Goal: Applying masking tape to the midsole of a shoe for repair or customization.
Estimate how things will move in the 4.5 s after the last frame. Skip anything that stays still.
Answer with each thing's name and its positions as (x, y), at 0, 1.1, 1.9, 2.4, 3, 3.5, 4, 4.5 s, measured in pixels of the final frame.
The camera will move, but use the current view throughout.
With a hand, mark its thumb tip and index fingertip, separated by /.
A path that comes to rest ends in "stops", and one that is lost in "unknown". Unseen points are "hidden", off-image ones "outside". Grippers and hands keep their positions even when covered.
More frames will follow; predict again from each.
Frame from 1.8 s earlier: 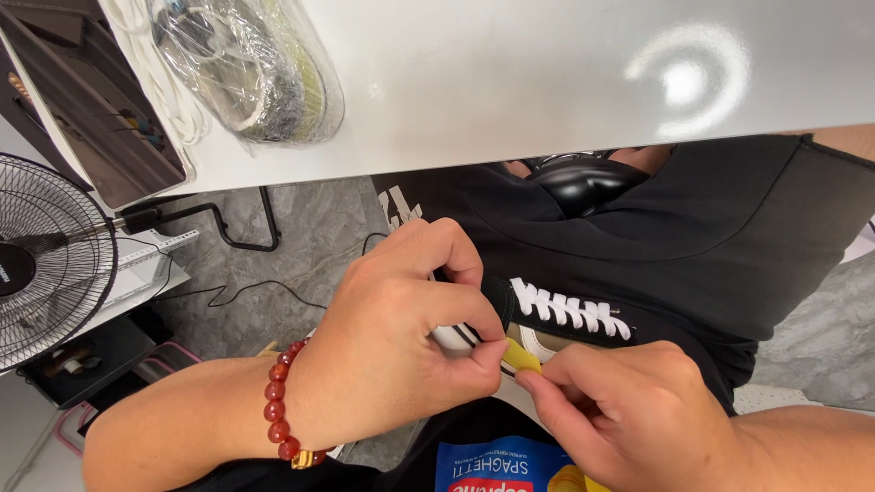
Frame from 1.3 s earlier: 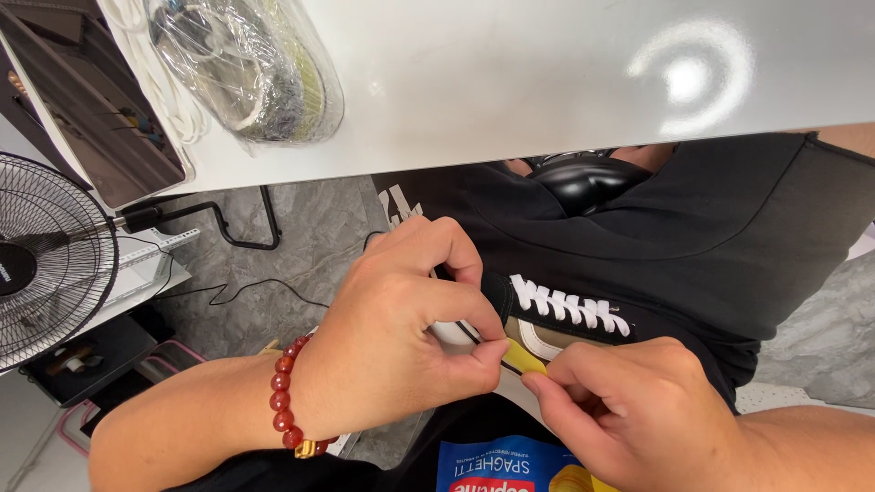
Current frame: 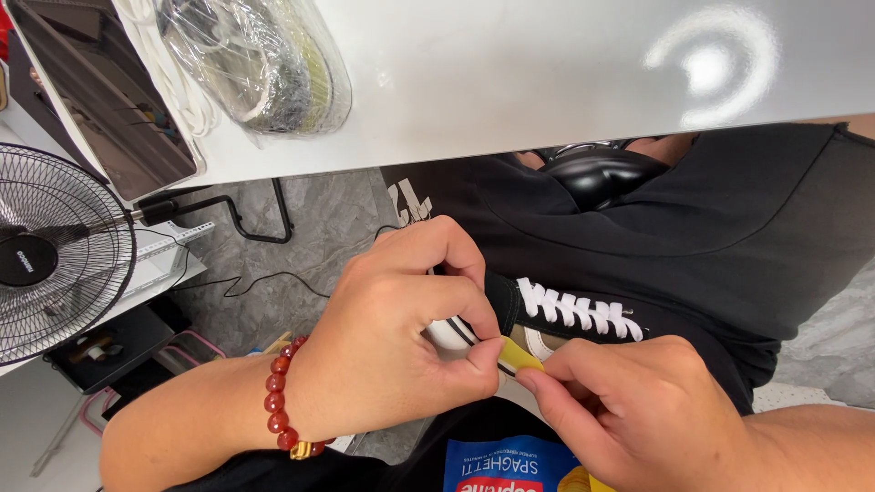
yellow masking tape roll: (599, 485) (614, 484) (632, 482) (607, 472) (598, 474) stops
left hand: (486, 345)/(479, 336) (481, 384)/(505, 351) (497, 342)/(485, 339) (492, 337)/(480, 334) (482, 344)/(474, 342) (482, 342)/(474, 341) (479, 339)/(481, 335) (483, 341)/(489, 332)
right hand: (530, 386)/(546, 391) (544, 390)/(561, 389) (540, 390)/(562, 389) (557, 396)/(553, 339) (580, 389)/(514, 343) (588, 401)/(519, 348) (579, 408)/(534, 363) (582, 416)/(527, 354)

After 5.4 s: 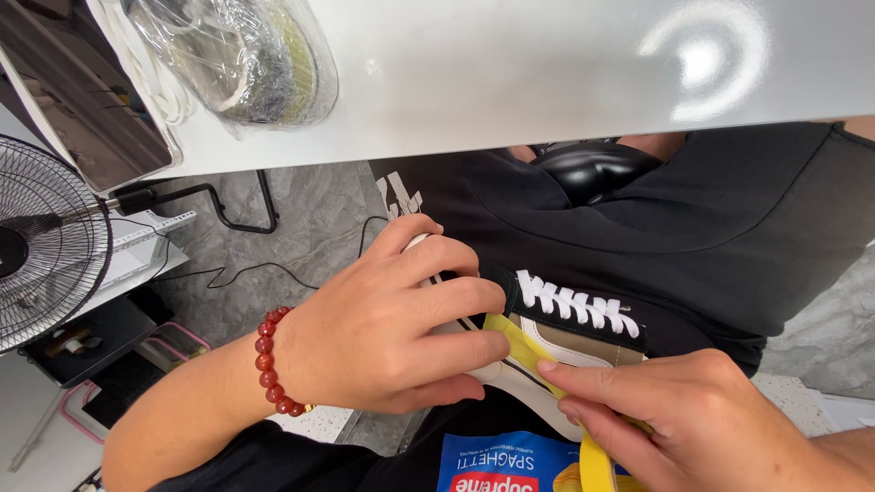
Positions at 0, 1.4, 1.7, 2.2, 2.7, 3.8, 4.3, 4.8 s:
black and tan sneaker with white sole: (544, 335) (536, 333) (538, 334) (535, 332) (529, 330) (522, 325) stops
yellow masking tape roll: (608, 465) (595, 458) (687, 459) (613, 458) (609, 456) (602, 453) (598, 450) (602, 456)
left hand: (470, 401)/(490, 353) (472, 388)/(506, 344) (477, 390)/(512, 344) (472, 379)/(503, 353) (460, 373)/(496, 342) (464, 381)/(497, 354) (453, 374)/(463, 329) (460, 376)/(475, 324)
right hand: (575, 424)/(547, 371) (587, 392)/(575, 367) (589, 387)/(586, 393) (577, 390)/(579, 380) (567, 383)/(570, 375) (555, 381)/(538, 351) (551, 387)/(538, 363) (560, 389)/(539, 358)

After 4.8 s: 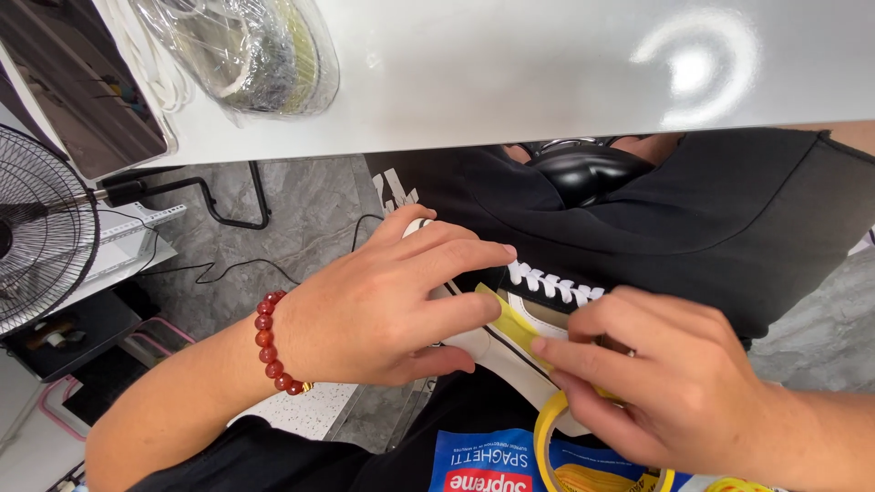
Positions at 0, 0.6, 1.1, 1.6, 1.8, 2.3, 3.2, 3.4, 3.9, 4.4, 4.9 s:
black and tan sneaker with white sole: (522, 323) (499, 329) (494, 339) (505, 337) (510, 329) (510, 314) (387, 203) (371, 205) (333, 150) (305, 98) (289, 76)
yellow masking tape roll: (603, 450) (605, 451) (594, 454) (597, 457) (596, 455) (590, 446) (543, 317) (569, 400) (624, 367) (522, 406) (593, 297)
left hand: (462, 370)/(480, 316) (465, 377)/(477, 319) (471, 374)/(466, 311) (477, 349)/(481, 302) (489, 325)/(489, 274) (473, 301)/(396, 214) (489, 257)/(98, 170) (477, 262)/(68, 171) (439, 189)/outside (447, 132)/outside (454, 121)/outside
right hand: (560, 384)/(541, 353) (538, 341)/(505, 313) (520, 371)/(496, 306) (520, 384)/(496, 307) (526, 384)/(494, 293) (549, 370)/(528, 268) (562, 335)/(566, 346) (572, 299)/(593, 289) (595, 309)/(595, 271) (617, 263)/(630, 199) (552, 306)/(598, 205)

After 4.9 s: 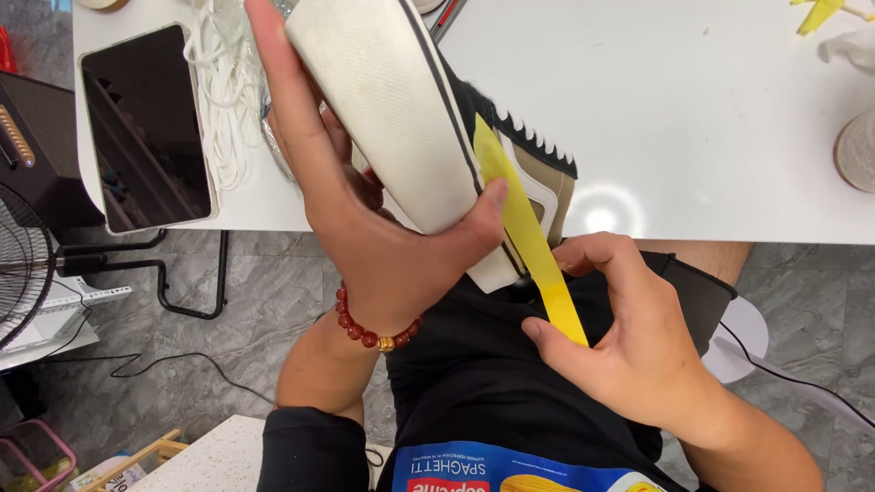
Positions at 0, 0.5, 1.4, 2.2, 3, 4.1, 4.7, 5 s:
black and tan sneaker with white sole: (437, 144) (446, 141) (476, 144) (480, 147) (494, 140) (491, 140) (490, 148) (488, 147)
yellow masking tape roll: (563, 314) (565, 338) (566, 338) (547, 364) (549, 354) stops
left hand: (501, 184)/(280, 72) (489, 159)/(304, 35) (474, 125)/(372, 30) (445, 128)/(472, 107) (482, 162)/(486, 162) (486, 179)/(484, 152) (488, 184)/(481, 195) (489, 181)/(491, 182)
right hand: (534, 324)/(567, 251) (545, 289)/(527, 288) (552, 272)/(547, 281) (542, 304)/(544, 310) (552, 305)/(549, 311) (547, 300)/(546, 306) (542, 295)/(542, 299) (543, 298)/(542, 309)

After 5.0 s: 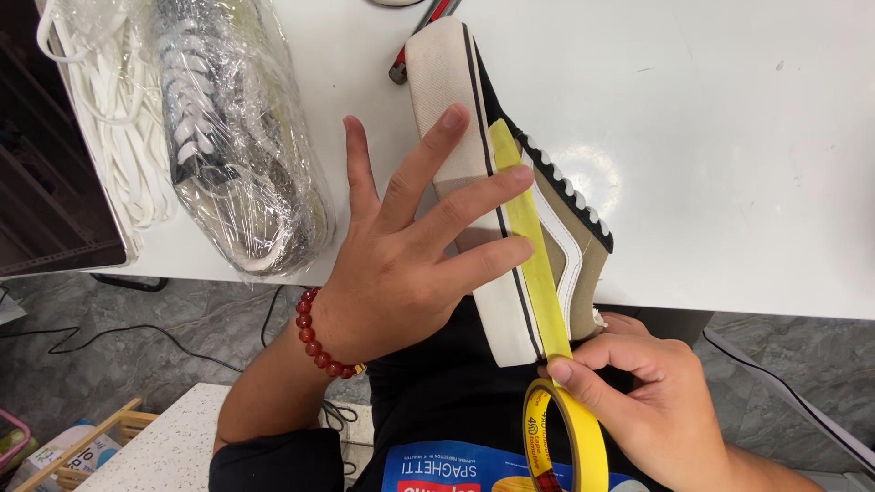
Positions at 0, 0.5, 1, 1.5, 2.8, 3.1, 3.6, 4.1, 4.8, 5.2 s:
yellow masking tape roll: (565, 441) (564, 434) (559, 431) (557, 424) (557, 420) (560, 420) (566, 433) (557, 423) (563, 425) (565, 421)
left hand: (508, 247)/(511, 254) (504, 253)/(511, 281) (509, 252)/(523, 265) (511, 241)/(492, 162) (509, 255)/(536, 246) (503, 311)/(536, 266) (512, 354)/(543, 290) (505, 355)/(551, 311) (507, 350)/(548, 317) (504, 349)/(535, 316)
right hand: (559, 371)/(555, 378) (555, 359)/(557, 368) (554, 355)/(555, 361) (553, 348)/(556, 354) (548, 340)/(554, 347) (553, 341)/(558, 348) (554, 347)/(551, 359) (550, 347)/(554, 354) (552, 346)/(550, 345) (550, 342)/(550, 341)

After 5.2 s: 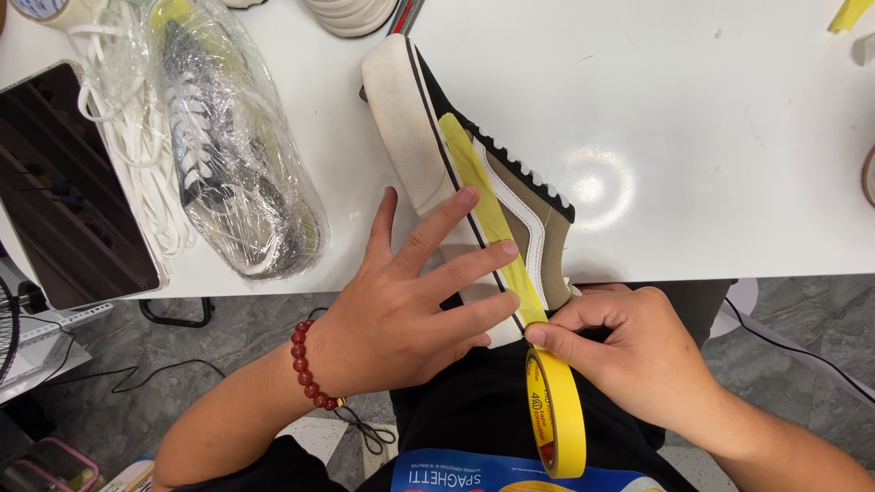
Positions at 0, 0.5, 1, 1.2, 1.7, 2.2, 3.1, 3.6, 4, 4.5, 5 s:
yellow masking tape roll: (555, 411) (549, 411) (547, 410) (547, 408) (555, 413) (529, 404) (533, 393) (540, 401) (534, 399) (532, 404) (537, 433)
left hand: (484, 342)/(503, 306) (493, 338)/(486, 258) (490, 342)/(491, 248) (483, 347)/(514, 286) (494, 353)/(516, 304) (500, 355)/(512, 315) (496, 353)/(513, 313) (498, 357)/(513, 313) (499, 358)/(513, 316) (494, 361)/(519, 311) (492, 360)/(512, 315)
right hand: (534, 334)/(537, 334) (523, 331)/(538, 333) (526, 332)/(531, 330) (522, 328)/(535, 330) (525, 330)/(537, 333) (531, 333)/(536, 323) (547, 337)/(545, 333) (550, 346)/(552, 349) (543, 346)/(547, 348) (541, 350)/(550, 352) (542, 362)/(535, 362)

